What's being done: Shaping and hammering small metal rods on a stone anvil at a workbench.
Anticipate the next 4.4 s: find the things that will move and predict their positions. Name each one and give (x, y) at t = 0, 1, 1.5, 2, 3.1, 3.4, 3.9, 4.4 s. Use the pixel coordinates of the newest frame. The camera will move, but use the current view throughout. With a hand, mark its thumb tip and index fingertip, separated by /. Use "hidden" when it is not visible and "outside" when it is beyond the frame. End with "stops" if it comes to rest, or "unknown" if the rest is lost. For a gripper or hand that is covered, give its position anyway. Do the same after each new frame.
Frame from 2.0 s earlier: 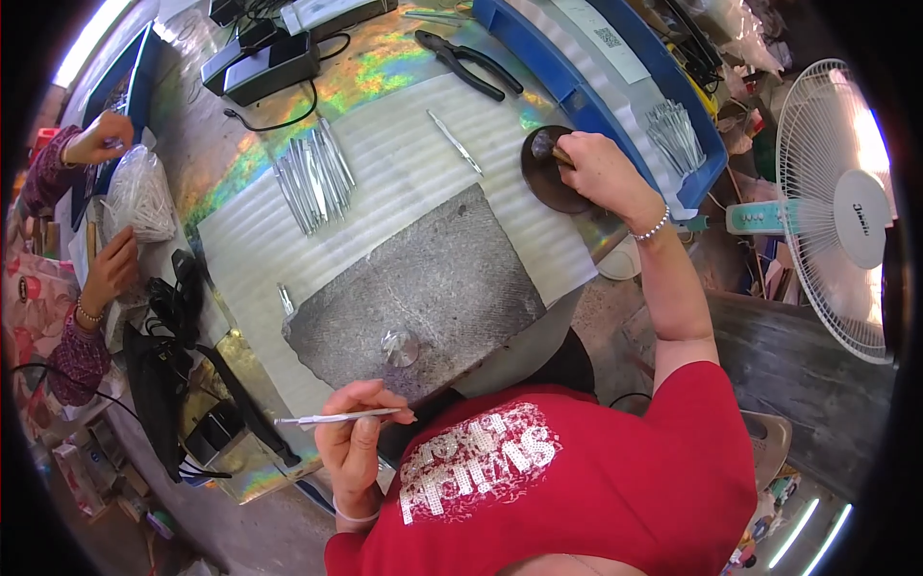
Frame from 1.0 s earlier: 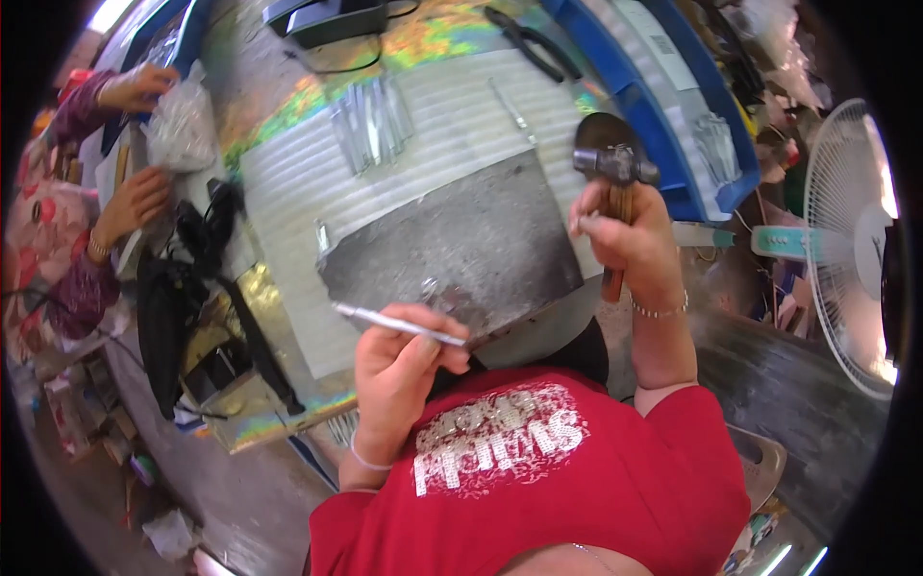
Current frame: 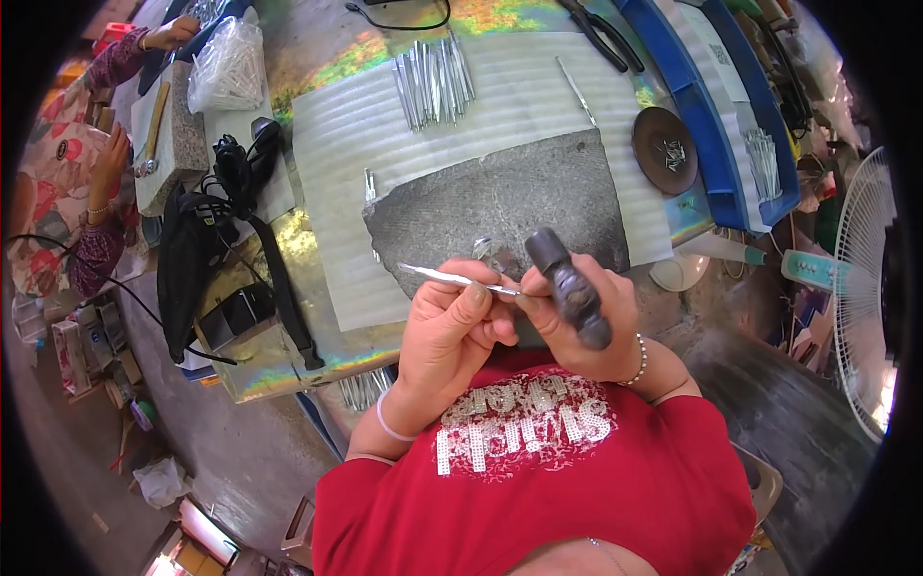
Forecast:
ball-peen hammer with wooden handle: (571, 292) (586, 259) (597, 258) (601, 268) (603, 349) (590, 341) (596, 343) (618, 351)
slim silver metal rod: (460, 279) (439, 273) (438, 273) (445, 272) (501, 270) stops
left hand: (464, 284)/(485, 273) (468, 270)/(475, 267) (472, 270)/(474, 262) (472, 266)/(476, 264) (491, 275)/(499, 267) (494, 273)/(501, 269) (486, 267)/(498, 262) (493, 272)/(499, 268)
right hand: (517, 307)/(535, 278) (576, 289)/(565, 241) (598, 311)/(588, 249) (600, 315)/(590, 247) (633, 365)/(617, 327) (625, 362)/(610, 322) (632, 370)/(614, 326) (640, 368)/(638, 331)

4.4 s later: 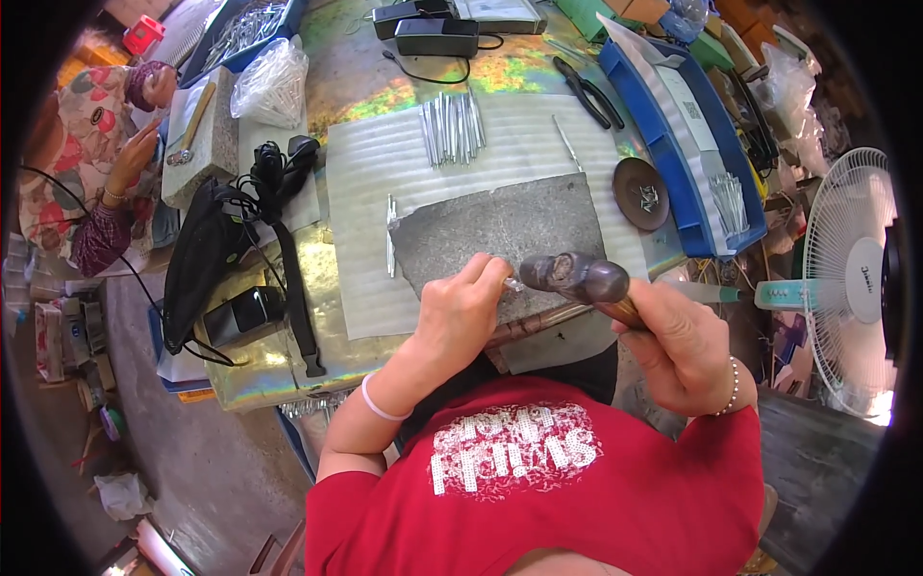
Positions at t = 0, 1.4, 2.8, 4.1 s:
ball-peen hammer with wooden handle: (609, 300) (559, 245) stops
slim silver metal rod: (508, 282) (435, 270) (521, 316) (513, 339)
silver metal rod with small end fitting: (567, 144) hidden (534, 315) (525, 335)
left hand: (496, 284)/(503, 278) (452, 277)/(460, 263) (513, 343)/(512, 327) (536, 314)/(517, 318)
right hand: (628, 335)/(622, 282) (561, 125)/(564, 115) (522, 328)/(526, 312) (531, 270)/(539, 288)

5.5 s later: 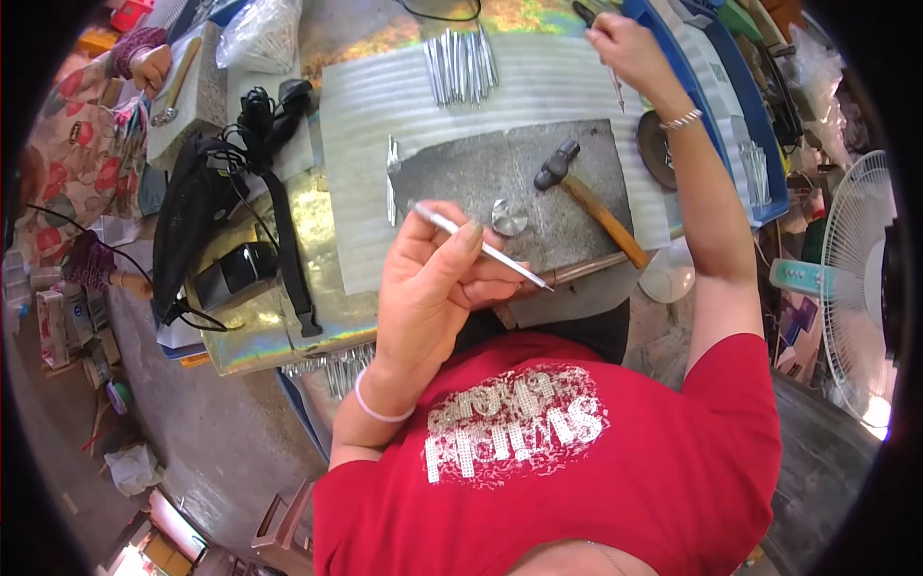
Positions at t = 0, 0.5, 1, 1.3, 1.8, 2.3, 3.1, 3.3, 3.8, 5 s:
slim silver metal rod: (480, 245) (492, 270) (492, 343) (487, 341) (483, 336) (466, 336) (489, 335) (516, 336) (557, 326) (534, 289)
silver metal rod with small end fitting: (616, 84) (593, 78) stops
left hand: (461, 232)/(460, 222) (465, 268)/(462, 268) (498, 363)/(493, 351) (497, 358)/(492, 345) (494, 357)/(498, 332) (474, 342)/(488, 327) (506, 352)/(487, 350) (525, 353)/(508, 350) (558, 334)/(561, 326) (535, 293)/(547, 294)
right hand: (588, 31)/(597, 38) (534, 280)/(519, 252) (496, 314)/(488, 315) (486, 304)/(478, 309) (476, 301)/(469, 305) (462, 300)/(453, 305) (490, 299)/(476, 296) (520, 302)/(516, 299) (561, 290)/(557, 290) (537, 253)/(526, 250)

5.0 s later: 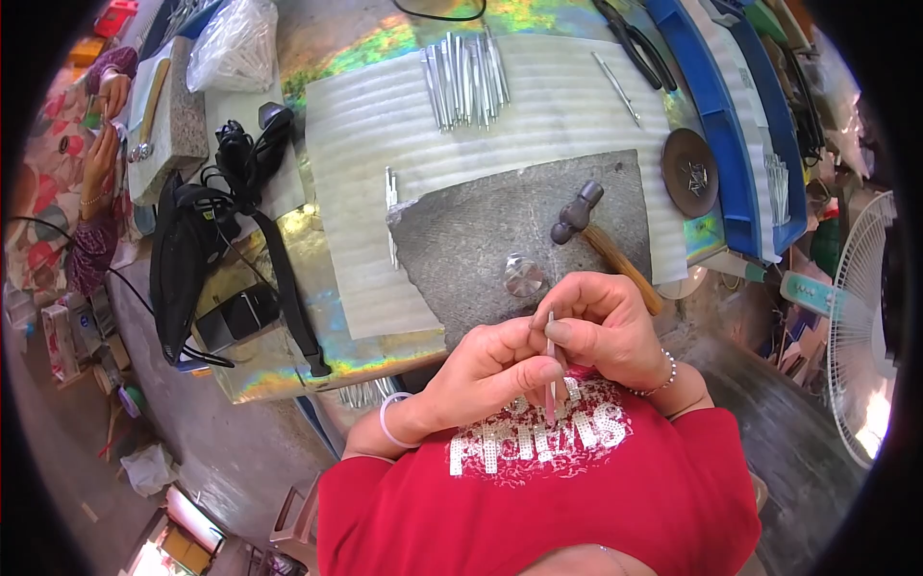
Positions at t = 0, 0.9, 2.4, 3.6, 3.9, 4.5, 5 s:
slim silver metal rod: (549, 364) (525, 368) (506, 349) (517, 48) (504, 62) hidden hidden
left hand: (550, 365)/(562, 358) (526, 368)/(541, 356) (507, 356)/(523, 351) (412, 314)/(395, 270) (368, 294)/(364, 267) (386, 238)/(378, 220) (385, 230)/(374, 231)
right hand: (555, 327)/(543, 322) (523, 331)/(513, 322) (498, 315)/(474, 304) (542, 64)/(548, 57) (548, 55)/(546, 60) (629, 252)/(637, 207) (629, 274)/(636, 245)

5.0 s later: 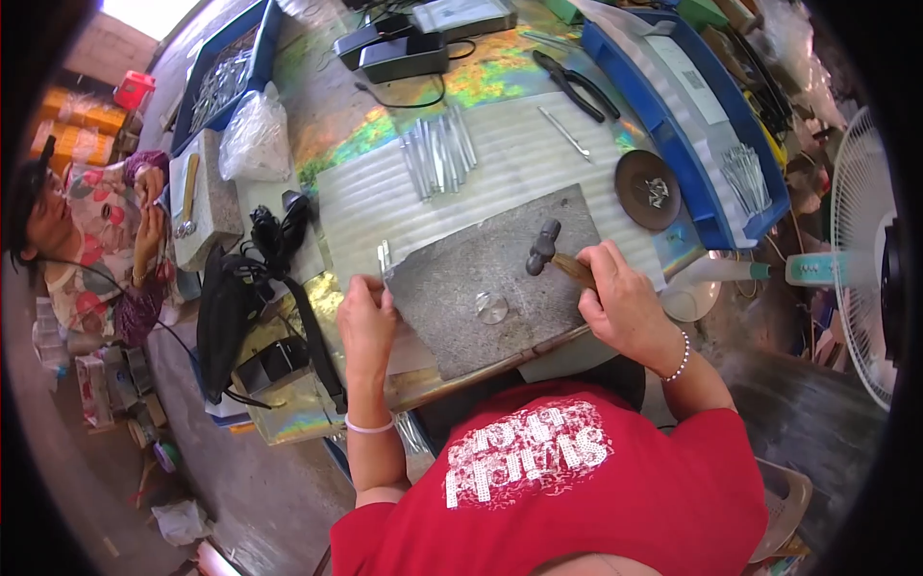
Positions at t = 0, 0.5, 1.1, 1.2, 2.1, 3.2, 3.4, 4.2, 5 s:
ball-peen hammer with wooden handle: (568, 265) (657, 179) (628, 168) (641, 170) (542, 305) (513, 285) (546, 270) (536, 297) (568, 362)
slim silver metal rod: (384, 274) (338, 292) (406, 336) (396, 343) (449, 338) (410, 321) (436, 317) (498, 340) (487, 331)
left hand: (386, 291)/(377, 293) (345, 302)/(339, 310) (420, 336)/(420, 326) (417, 339)/(422, 331) (458, 339)/(474, 331) (449, 321)/(447, 312) (470, 315)/(473, 311) (485, 331)/(495, 316) (489, 319)/(494, 316)
right hand: (589, 292)/(588, 265) (655, 195)/(659, 189) (639, 187)/(642, 179) (644, 193)/(647, 191) (505, 349)/(504, 341) (520, 305)/(509, 273) (550, 304)/(538, 266) (534, 334)/(522, 288) (603, 385)/(571, 340)

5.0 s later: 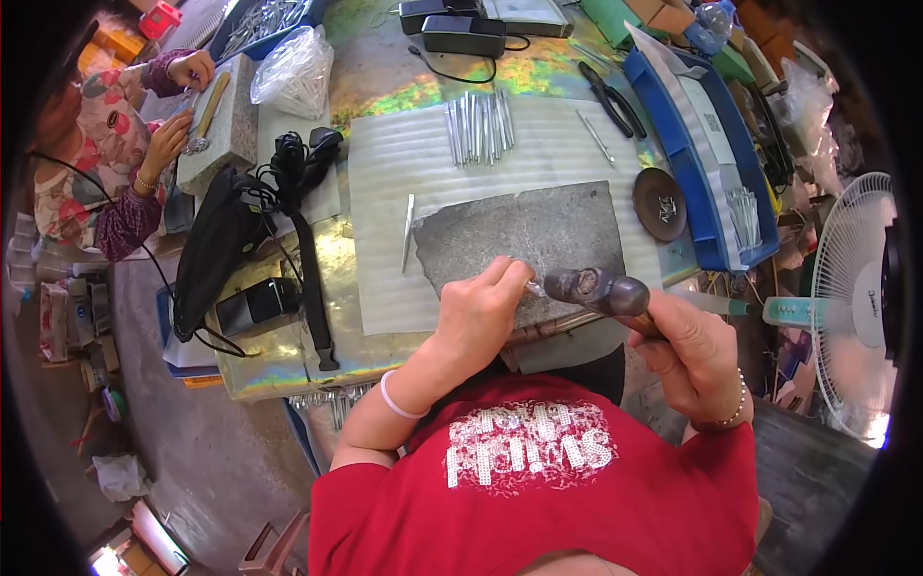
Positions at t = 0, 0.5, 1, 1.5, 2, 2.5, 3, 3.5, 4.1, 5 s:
ball-peen hammer with wooden handle: (627, 310) (599, 314) (738, 325) (603, 245) (574, 250) stops
silver metal rod with small end fitting: (596, 137) (596, 137) (596, 137) (596, 137) (596, 137) (590, 199) (567, 320) (561, 310) (568, 315) (537, 348)
slim silver metal rod: (529, 287) (529, 287) (529, 288) (451, 251) (448, 248) (472, 303) (517, 309) (542, 312) (558, 316) (530, 348)
left hand: (517, 285)/(525, 281) (517, 287)/(526, 284) (518, 287)/(524, 282) (494, 267)/(501, 270) (485, 267)/(478, 233) (478, 298)/(488, 288) (523, 308)/(523, 281) (529, 329)/(527, 318) (547, 345)/(537, 334) (557, 314)/(541, 341)
right hand: (639, 347)/(632, 289) (636, 356)/(619, 297) (690, 351)/(700, 283) (617, 279)/(617, 232) (608, 162)/(611, 148) (595, 122)/(595, 116) (564, 307)/(556, 297) (548, 323)/(552, 307) (555, 328)/(558, 319) (544, 277)/(551, 294)

